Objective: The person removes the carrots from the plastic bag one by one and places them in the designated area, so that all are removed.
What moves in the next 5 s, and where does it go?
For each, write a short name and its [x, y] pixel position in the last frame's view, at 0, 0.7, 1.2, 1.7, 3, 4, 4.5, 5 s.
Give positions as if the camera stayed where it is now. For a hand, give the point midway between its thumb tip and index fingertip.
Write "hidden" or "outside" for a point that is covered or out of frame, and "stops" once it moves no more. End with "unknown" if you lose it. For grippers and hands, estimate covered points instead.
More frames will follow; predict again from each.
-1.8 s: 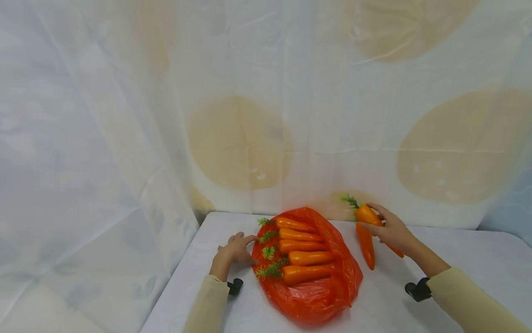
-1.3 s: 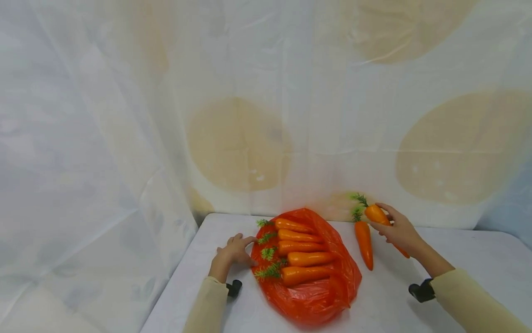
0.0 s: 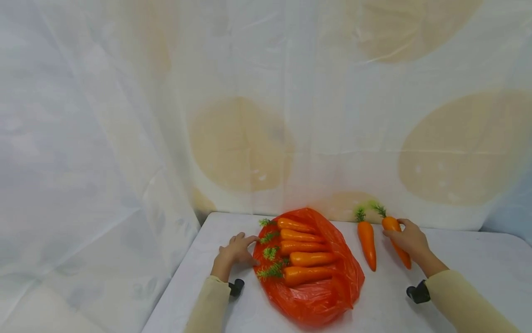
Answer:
right hand: [394, 227] [394, 235] [394, 237] [392, 236] [388, 218] [356, 230] [352, 234] [343, 236]

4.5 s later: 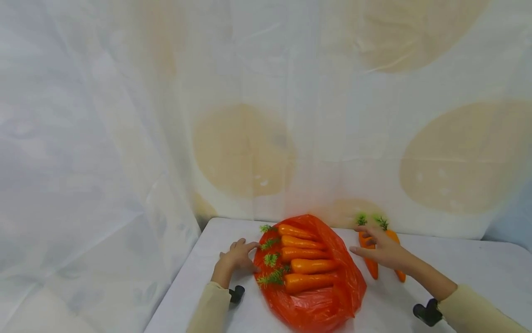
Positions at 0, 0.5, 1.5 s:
right hand: [353, 240] [345, 242] [324, 245]

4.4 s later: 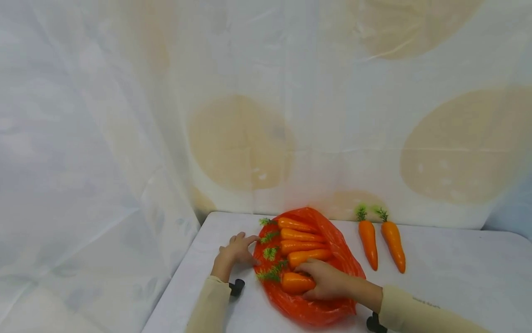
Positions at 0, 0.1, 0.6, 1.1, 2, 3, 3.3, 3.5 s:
orange carrot with green top: [306, 284] [305, 284] [304, 284] [305, 277] [312, 261] [323, 238] [327, 235] [330, 236]
right hand: [297, 286] [297, 287] [292, 284] [291, 276] [299, 257] [311, 231] [315, 229] [318, 229]

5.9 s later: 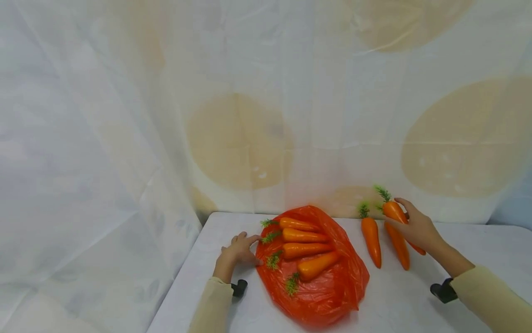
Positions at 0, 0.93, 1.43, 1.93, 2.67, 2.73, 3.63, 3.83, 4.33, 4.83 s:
orange carrot with green top: [402, 223] [422, 236] [423, 244] [424, 247] [426, 252] stops
right hand: [392, 209] [416, 225] [420, 234] unknown

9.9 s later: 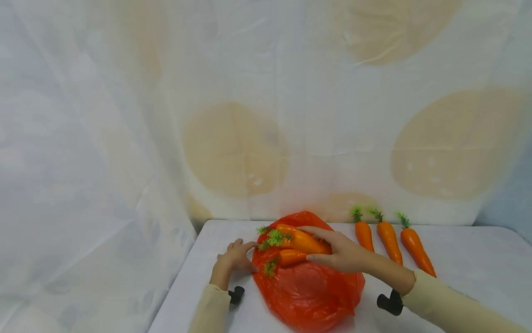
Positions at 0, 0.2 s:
orange carrot with green top: [311, 245] [330, 238]
right hand: [303, 243] [314, 235]

